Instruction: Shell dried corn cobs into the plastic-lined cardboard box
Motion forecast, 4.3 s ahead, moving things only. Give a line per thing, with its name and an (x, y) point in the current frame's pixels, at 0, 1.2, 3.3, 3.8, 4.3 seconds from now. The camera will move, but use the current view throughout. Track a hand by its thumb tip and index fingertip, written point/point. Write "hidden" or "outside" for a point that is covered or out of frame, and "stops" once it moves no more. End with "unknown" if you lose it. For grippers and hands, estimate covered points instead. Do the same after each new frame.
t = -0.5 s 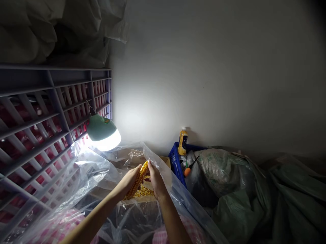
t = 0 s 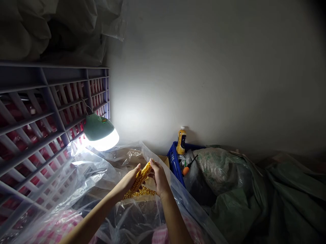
dried yellow corn cob: (140, 178) (145, 168) (127, 182) (127, 183) (128, 178)
right hand: (150, 160)/(147, 164) (151, 162)/(152, 161) (131, 169)/(120, 176) (131, 168)/(122, 176) (137, 165)/(120, 176)

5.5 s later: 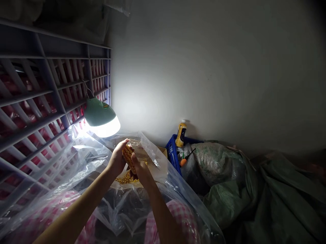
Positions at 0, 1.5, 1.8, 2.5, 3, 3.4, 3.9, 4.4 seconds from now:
dried yellow corn cob: (130, 160) (130, 166) (128, 159) (138, 167) (133, 159) (135, 157) (136, 159) hidden
left hand: (128, 141)/(130, 141) (132, 149)/(131, 149) (120, 141)/(123, 143) (140, 152)/(145, 158) (132, 146)/(137, 155) (137, 150)/(135, 159) (136, 153)/(133, 160) unknown
right hand: (135, 154)/(127, 170) (139, 154)/(128, 168) (143, 150)/(128, 165) (145, 151)/(142, 159) (139, 156)/(137, 154) (136, 162)/(133, 162) (136, 165)/(134, 170) (142, 159)/(135, 158)

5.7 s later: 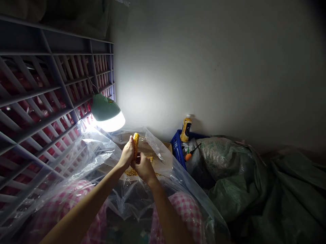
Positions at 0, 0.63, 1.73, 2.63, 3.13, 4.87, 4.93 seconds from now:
dried yellow corn cob: (135, 149) (139, 148) (142, 153) (143, 155) (140, 152) (140, 156) (140, 156)
left hand: (133, 136)/(138, 144) (138, 139)/(140, 150) (145, 145)/(141, 156) (145, 146)/(139, 157) (144, 147)/(141, 149) (141, 145)/(137, 159) (141, 145)/(137, 159)
right hand: (130, 162)/(132, 157) (149, 150)/(145, 148) (151, 154)/(147, 149) (148, 153)/(146, 152) (149, 151)/(146, 151) (144, 151)/(142, 151) (145, 151)/(143, 150)

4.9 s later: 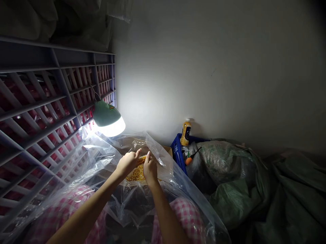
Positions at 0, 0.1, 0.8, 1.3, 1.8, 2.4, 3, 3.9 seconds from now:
dried yellow corn cob: (140, 160) (140, 160) (144, 165) (146, 160) (145, 154) (150, 163) (149, 148) (134, 158)
orange-handled screwdriver: (192, 157) (192, 157) (193, 158) (193, 155) (201, 153) (171, 155) (171, 155) (140, 214)
left hand: (141, 150)/(137, 163) (141, 149)/(137, 164) (149, 152)/(151, 159) (147, 151)/(151, 155) (146, 149)/(149, 151) (155, 164)/(156, 158) (137, 144)/(140, 140) (129, 140)/(136, 145)
right hand: (144, 155)/(142, 155) (145, 155)/(144, 154) (192, 141)/(189, 142) (187, 156)/(189, 157) (197, 149)/(195, 150) (161, 155)/(163, 155) (163, 153)/(164, 153) (157, 192)/(151, 190)

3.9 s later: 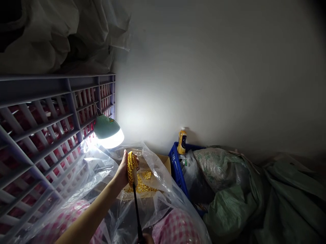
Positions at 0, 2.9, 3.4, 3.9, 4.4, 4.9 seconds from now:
orange-handled screwdriver: (139, 227) hidden (142, 234) (140, 231) (143, 229) (142, 230)
left hand: (128, 152)/(135, 156) (131, 157)/(135, 165) stops

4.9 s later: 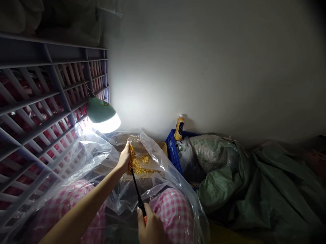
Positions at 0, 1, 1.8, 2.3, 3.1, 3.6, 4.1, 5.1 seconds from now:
orange-handled screwdriver: (141, 203) (139, 204) (142, 194) (139, 195) (136, 202) (136, 199) (135, 198) (138, 184)
left hand: (130, 141)/(134, 149) (128, 140)/(132, 147) (126, 138)/(130, 144) (128, 138)/(132, 146) (126, 140)/(133, 147) (128, 141)/(135, 149) stops
right hand: (140, 206)/(138, 211) (143, 193)/(134, 210) (141, 196)/(137, 210) (140, 199)/(136, 209) (138, 192)/(131, 205) (137, 190)/(132, 206) (136, 190)/(131, 204) (139, 190)/(137, 195)

